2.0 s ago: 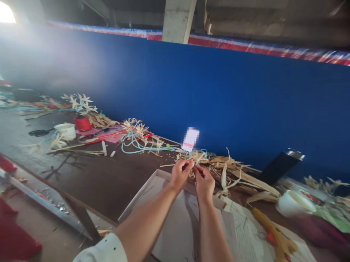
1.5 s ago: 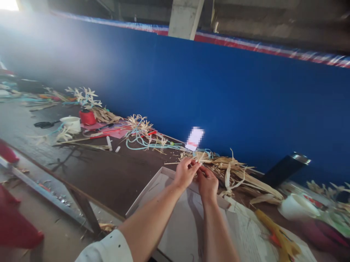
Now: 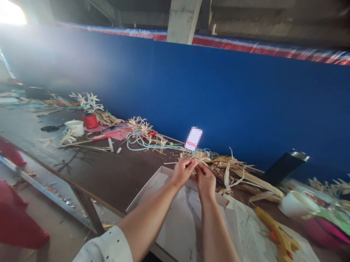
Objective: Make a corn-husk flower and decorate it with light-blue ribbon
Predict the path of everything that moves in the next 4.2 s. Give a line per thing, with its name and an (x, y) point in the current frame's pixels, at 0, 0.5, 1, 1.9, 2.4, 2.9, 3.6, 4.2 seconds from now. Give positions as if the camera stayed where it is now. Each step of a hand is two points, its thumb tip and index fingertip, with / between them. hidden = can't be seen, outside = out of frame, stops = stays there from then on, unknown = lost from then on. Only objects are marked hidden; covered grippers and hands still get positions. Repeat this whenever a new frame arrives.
right hand: (196, 165)/(195, 163) (195, 166)/(192, 163) (193, 166)/(191, 165) (201, 164)/(200, 165) (203, 166)/(203, 165) stops

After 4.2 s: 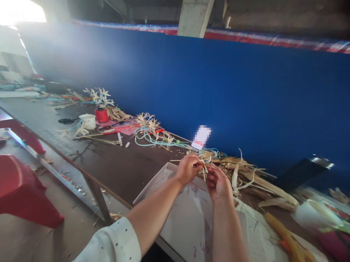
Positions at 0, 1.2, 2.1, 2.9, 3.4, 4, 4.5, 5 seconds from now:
small corn-husk flower on a stem: (203, 162) (203, 160) (192, 150) (195, 153) (196, 154) (199, 156) stops
left hand: (202, 165)/(204, 166) (204, 163)/(203, 163) (193, 151)/(191, 153) (195, 153)/(194, 153) (195, 153)/(195, 154) (198, 156)/(197, 157) (199, 158)/(198, 158) (200, 159)/(199, 159)
right hand: (212, 166)/(211, 165) (215, 164)/(213, 166) (219, 164)/(220, 165) (213, 163)/(211, 163) (209, 164)/(208, 161) (208, 164)/(210, 166) (208, 164)/(207, 164) (210, 164)/(208, 163)

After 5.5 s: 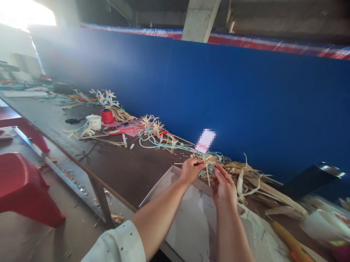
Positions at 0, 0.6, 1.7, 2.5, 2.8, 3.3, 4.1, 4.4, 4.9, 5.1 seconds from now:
long light-blue ribbon: (218, 156) (218, 156) (218, 156) (218, 156) (218, 156) (217, 155) (225, 152) (232, 143) (245, 135) (260, 132)
right hand: (215, 169)/(218, 165) (216, 169)/(216, 171) (222, 176)/(221, 174) (235, 171)/(233, 175) (249, 160)/(250, 159) (219, 155)/(218, 153) (232, 150)/(230, 148) (242, 144)/(242, 139) (268, 125)/(274, 114) (281, 114)/(295, 100)

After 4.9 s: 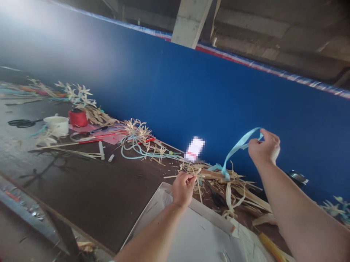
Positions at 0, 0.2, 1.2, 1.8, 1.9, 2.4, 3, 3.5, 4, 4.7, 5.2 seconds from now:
small corn-husk flower on a stem: (197, 174) (197, 173) (196, 173) (198, 173) (198, 173) (198, 176) (198, 174) (199, 174) (198, 174) (210, 182) (208, 180)
long light-blue ribbon: (236, 148) (253, 148) (291, 154) (236, 177) (231, 190) (228, 193) (238, 189) (258, 163) (251, 170) (232, 179) (232, 187)
bunch of dried corn-husk strips: hidden hidden hidden hidden hidden (249, 213) (246, 208) (245, 171) (242, 183) (218, 190) (215, 208)
left hand: (194, 177)/(195, 179) (195, 178)/(195, 180) (195, 178)/(194, 180) (196, 178)/(195, 179) (196, 177)/(195, 179) (196, 179)/(196, 179) (196, 178)/(196, 179) (196, 179)/(195, 181) (196, 178)/(195, 180) (211, 189)/(210, 189) (208, 186)/(206, 188)
right hand: (256, 139)/(260, 128) (269, 130)/(280, 118) (323, 92)/(336, 89) (244, 146)/(242, 142) (243, 153)/(240, 151) (232, 193)/(224, 193) (241, 179)/(237, 179) (266, 145)/(263, 143) (253, 147)/(253, 147) (233, 153)/(231, 152) (231, 162)/(228, 158)

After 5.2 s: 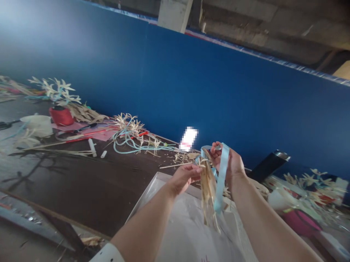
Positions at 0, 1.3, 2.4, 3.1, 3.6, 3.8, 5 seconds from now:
small corn-husk flower on a stem: (201, 164) (186, 155) (185, 157) (191, 161) stops
long light-blue ribbon: (223, 167) (252, 186) (225, 198) (243, 162) (228, 161) (211, 184) (215, 192)
bunch of dried corn-husk strips: (208, 189) (194, 176) (216, 164) (216, 164) (216, 164) hidden hidden
left hand: (201, 170)/(199, 172) (186, 157)/(186, 158) (185, 158)/(186, 158) (192, 163)/(191, 164) (189, 161)/(189, 162) stops
right hand: (222, 146)/(219, 143) (287, 156)/(290, 157) (233, 164)/(233, 170) (260, 123)/(256, 122) (236, 135)/(230, 126) (218, 158)/(211, 151) (211, 239)/(204, 230)

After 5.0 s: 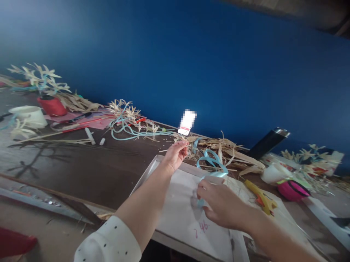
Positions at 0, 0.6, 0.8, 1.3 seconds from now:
long light-blue ribbon: (212, 167) (199, 148) (197, 147) (206, 151)
left hand: (187, 142)/(186, 143) (190, 143)/(190, 144) (191, 143)/(192, 144) (196, 147)/(194, 146)
right hand: (209, 207)/(202, 200) (202, 144)/(202, 143) (196, 145)/(196, 143) (199, 150)/(198, 148)

